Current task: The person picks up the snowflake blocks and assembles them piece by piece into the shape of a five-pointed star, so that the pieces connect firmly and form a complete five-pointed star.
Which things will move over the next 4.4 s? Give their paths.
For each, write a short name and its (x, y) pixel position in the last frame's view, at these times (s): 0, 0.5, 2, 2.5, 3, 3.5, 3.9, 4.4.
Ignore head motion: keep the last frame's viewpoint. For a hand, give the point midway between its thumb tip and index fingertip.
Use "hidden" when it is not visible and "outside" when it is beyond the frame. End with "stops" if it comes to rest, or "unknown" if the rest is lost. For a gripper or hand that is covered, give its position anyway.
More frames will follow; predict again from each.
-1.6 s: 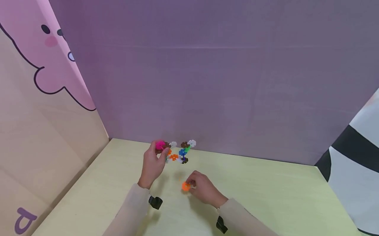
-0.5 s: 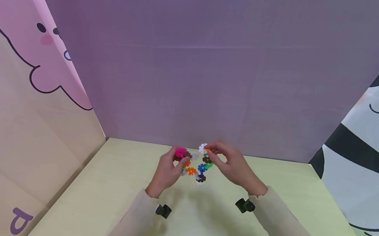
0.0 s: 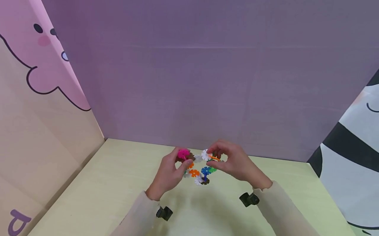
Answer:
pink and brown snowflake cluster: (185, 154) (186, 155) (188, 156) (183, 153) (183, 160) (180, 161) (178, 157) hidden
right hand: (214, 158) (215, 157) (214, 154) (216, 155) (212, 155) (208, 157) (204, 154) unknown

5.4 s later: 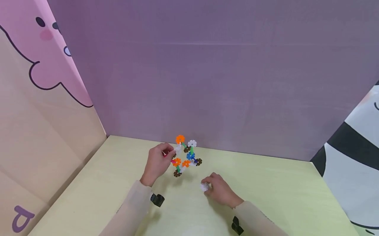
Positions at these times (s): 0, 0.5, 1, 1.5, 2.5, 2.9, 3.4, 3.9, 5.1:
multicolored snowflake block assembly: (185, 159) (192, 163) (203, 170) (208, 172) (211, 173) (210, 173) (211, 173) (213, 172) (216, 172)
pink and brown snowflake cluster: (170, 159) (177, 162) (186, 167) (190, 168) (191, 169) (191, 169) (193, 172) (194, 175) (195, 170)
orange, green and white snowflake cluster: (180, 142) (190, 147) (203, 154) (204, 159) (203, 159) (203, 158) (200, 152) (198, 152) (202, 161)
white snowflake block: (176, 150) (185, 155) (196, 161) (199, 165) hidden hidden hidden hidden hidden
white snowflake block: (204, 187) (204, 189) (210, 162) (213, 167) (216, 166) (216, 165) (211, 160) (210, 161) (216, 165)
left hand: (184, 150) (191, 155) (202, 161) (215, 160) (217, 160) (217, 160) (213, 156) (211, 156) (217, 162)
right hand: (210, 186) (210, 186) (217, 163) (218, 169) (223, 167) (220, 166) (223, 167) (228, 165) (232, 165)

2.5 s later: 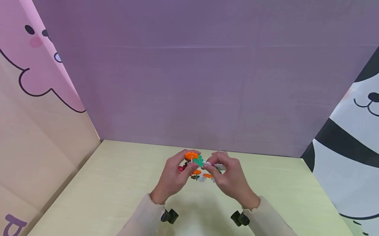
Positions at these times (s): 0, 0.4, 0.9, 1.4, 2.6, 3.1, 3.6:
orange, green and white snowflake cluster: (193, 158) (194, 158) (191, 151) (189, 151) (193, 160) (193, 162) hidden
white snowflake block: (206, 165) (206, 164) (202, 159) (200, 160) (206, 164) (207, 163) hidden
right hand: (212, 166) (210, 165) (213, 165) (218, 163) (221, 163) (222, 163) unknown

